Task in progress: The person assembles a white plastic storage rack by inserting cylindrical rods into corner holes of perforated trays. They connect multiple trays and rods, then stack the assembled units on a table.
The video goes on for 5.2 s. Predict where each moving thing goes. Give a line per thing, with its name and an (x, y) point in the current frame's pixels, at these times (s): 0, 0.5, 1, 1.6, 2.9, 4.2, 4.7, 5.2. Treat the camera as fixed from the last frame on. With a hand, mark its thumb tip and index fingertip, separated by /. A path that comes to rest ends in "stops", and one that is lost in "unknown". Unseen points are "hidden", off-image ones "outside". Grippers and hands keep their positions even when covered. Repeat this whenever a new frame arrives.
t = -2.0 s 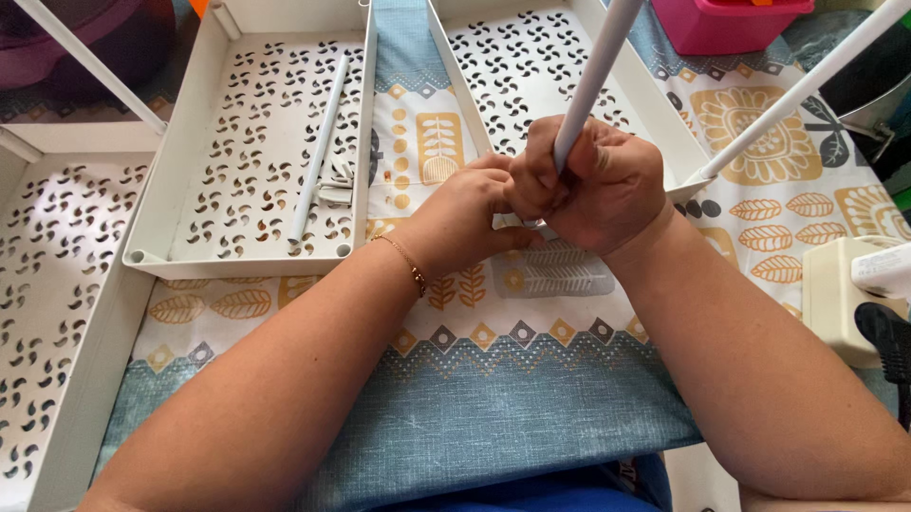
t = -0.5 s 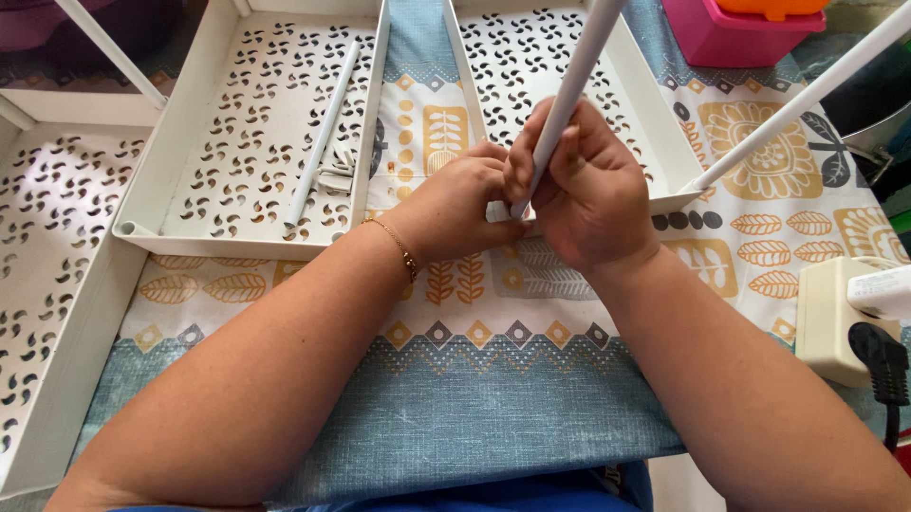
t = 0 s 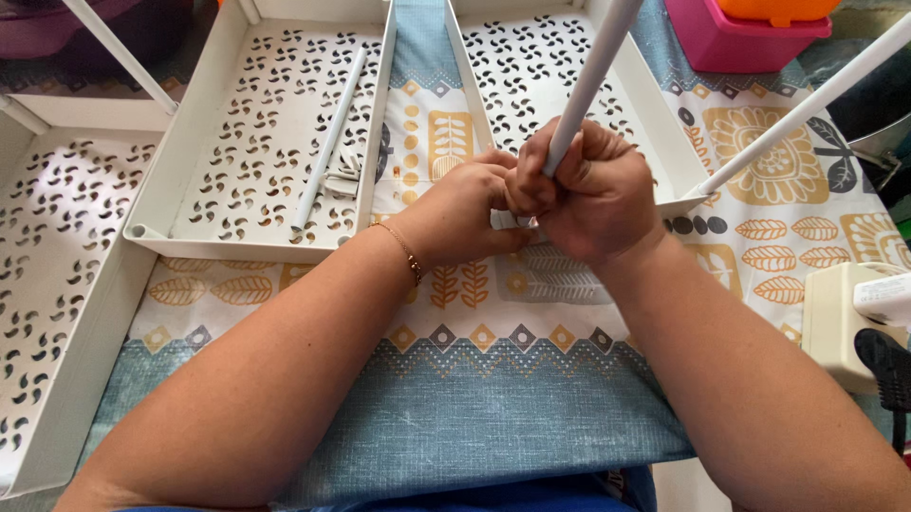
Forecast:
white cylindrical rod: (587, 88) (590, 82) (596, 88) (597, 88) (553, 95) (527, 88) (536, 85) (543, 83)
left hand: (527, 244)/(522, 225) (529, 242)/(524, 215) (529, 242)/(526, 219) (527, 242)/(526, 222) (520, 204)/(550, 185) (511, 156)/(552, 169) (520, 181)/(527, 171) (531, 182)/(523, 174)
right hand: (577, 139)/(541, 170) (530, 172)/(538, 152) (553, 144)/(525, 153) (533, 181)/(531, 179) (586, 225)/(549, 219) (574, 224)/(543, 227) (566, 229)/(545, 225) (577, 226)/(546, 223)

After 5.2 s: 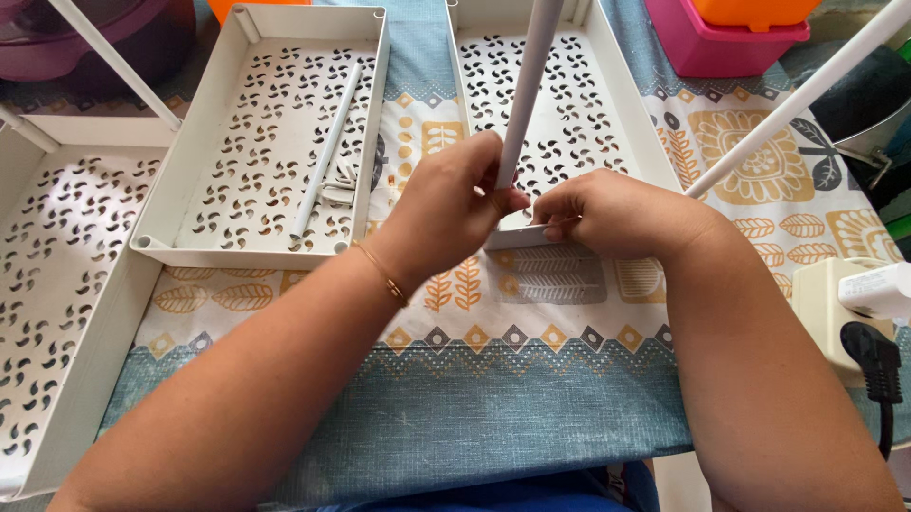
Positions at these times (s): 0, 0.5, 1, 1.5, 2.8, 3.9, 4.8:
white perforated plastic tray: (549, 102) (548, 102) (547, 103) (546, 101) (544, 109) (555, 125) (546, 116)
white cylindrical rod: (527, 91) (531, 91) (512, 94) (548, 95) (599, 88) (653, 106) (584, 92)
left hand: (517, 187)/(508, 179) (512, 208)/(518, 190) (534, 211)/(495, 192) (506, 257)/(515, 222) (518, 259)/(528, 228) (525, 270)/(549, 243) (519, 255)/(513, 233)
right hand: (567, 228)/(537, 227) (561, 229)/(541, 229) (558, 231)/(533, 229) (557, 227)/(544, 211) (572, 148)/(540, 173) (600, 171)/(592, 212) (551, 166)/(527, 174)

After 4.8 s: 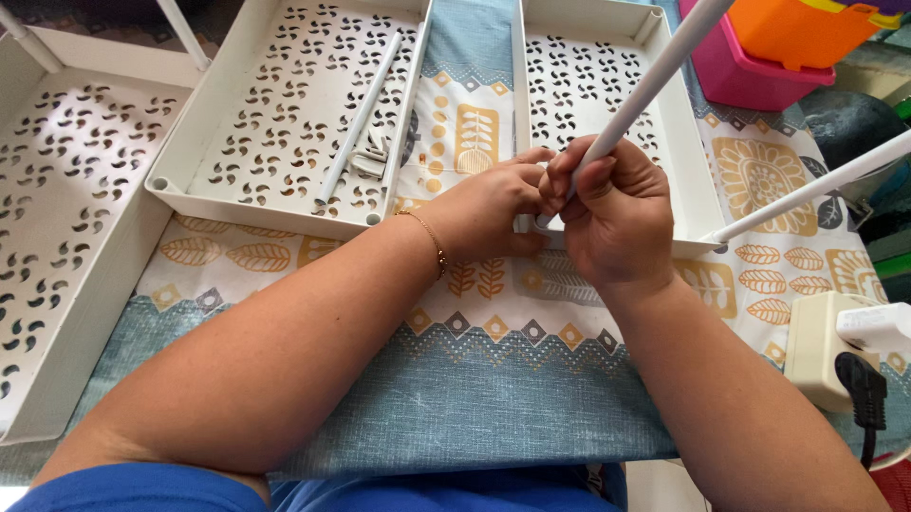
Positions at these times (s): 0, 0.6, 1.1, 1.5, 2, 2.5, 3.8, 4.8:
white perforated plastic tray: (598, 111) (598, 117) (610, 113) (610, 119) (622, 98) (622, 98) (646, 111) (544, 90)
white cylindrical rod: (646, 91) (778, 82) (775, 50) (769, 44) (722, 39) outside (371, 109) (371, 109)
white cylindrical rod: (817, 188) (817, 188) (817, 188) (817, 188) (817, 188) (817, 188) outside (758, 62)
left hand: (541, 249)/(539, 226) (529, 245)/(533, 225) (531, 250)/(528, 227) (550, 256)/(532, 229) (602, 195)/(580, 113) (382, 49)/(382, 31) (574, 260)/(573, 245) (555, 253)/(553, 225)
right hand: (606, 161)/(574, 167) (798, 108)/(717, 139) (764, 89)/(693, 108) (751, 92)/(684, 112) (641, 124)/(635, 95) (590, 150)/(585, 139) outside (685, 126)/(640, 118)

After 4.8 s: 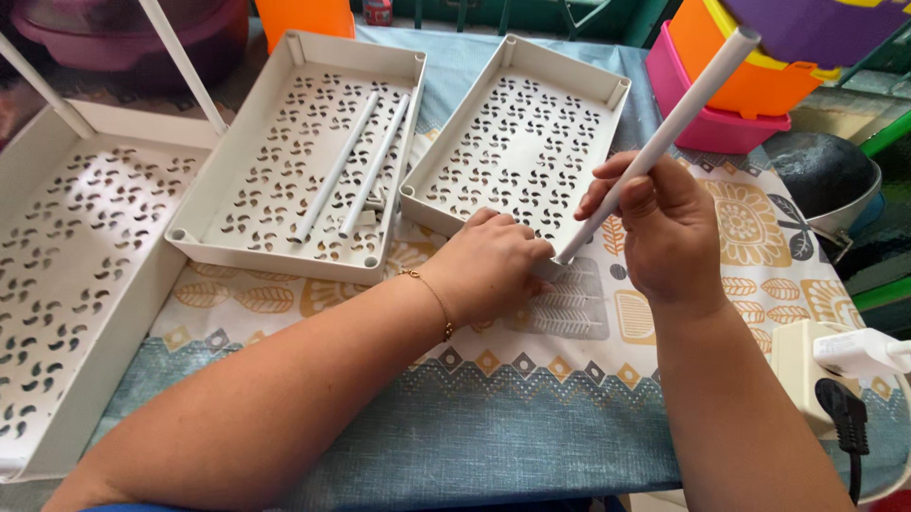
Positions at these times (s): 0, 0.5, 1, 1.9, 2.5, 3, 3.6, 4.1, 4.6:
white cylindrical rod: (658, 145) (645, 157) (624, 169) (624, 172) (621, 171) (621, 169) (628, 165) (643, 156) (637, 157)
left hand: (542, 291)/(538, 265) (545, 274)/(534, 270) (543, 274)/(531, 270) stops
right hand: (639, 180)/(604, 172) (662, 171)/(607, 188) (622, 193)/(587, 167) (591, 201)/(603, 188) (583, 215)/(590, 190) (597, 220)/(594, 190) (598, 227)/(585, 184) (581, 230)/(574, 224) (569, 244)/(568, 232)

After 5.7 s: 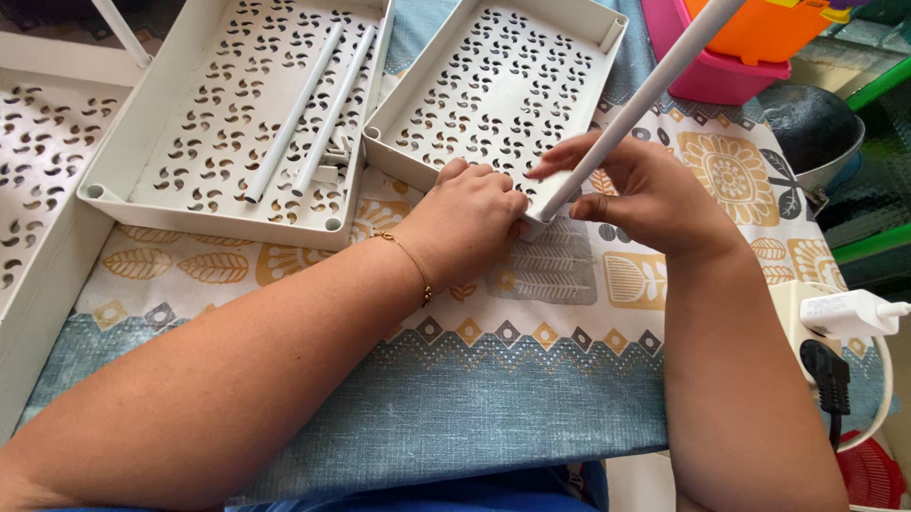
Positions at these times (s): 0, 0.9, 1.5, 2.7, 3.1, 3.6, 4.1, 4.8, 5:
right hand: (571, 206)/(562, 166) (543, 210)/(554, 195) (551, 209)/(554, 186) (563, 206)/(554, 165) (559, 208)/(546, 199) (545, 222)/(549, 207) (572, 210)/(564, 168) (576, 185)/(565, 163) (556, 191)/(563, 171)

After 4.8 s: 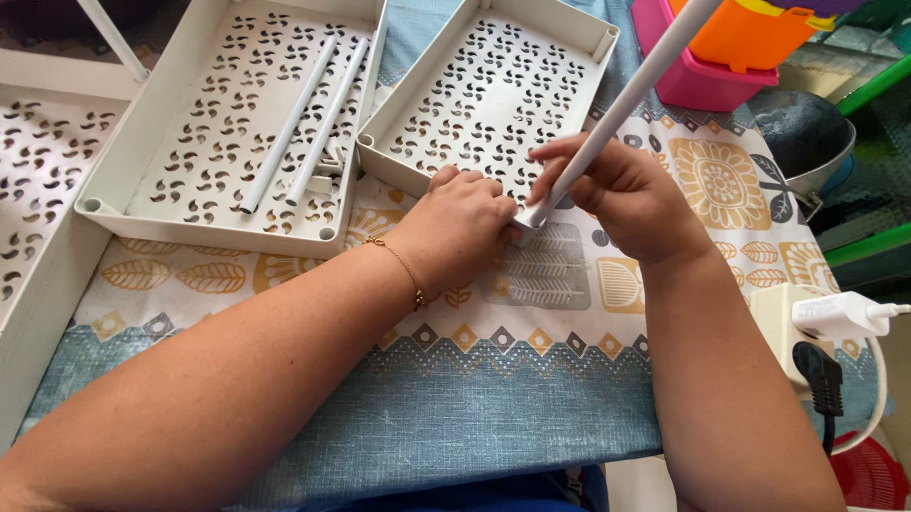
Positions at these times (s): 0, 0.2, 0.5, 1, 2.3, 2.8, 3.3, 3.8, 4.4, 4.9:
right hand: (563, 190)/(551, 169) (544, 197)/(551, 177) (553, 197)/(537, 181) (547, 203)/(550, 192) (549, 210)/(531, 168) (547, 208)/(537, 204) (536, 218)/(539, 204) (543, 223)/(537, 184) (549, 221)/(541, 189) (550, 216)/(537, 207)

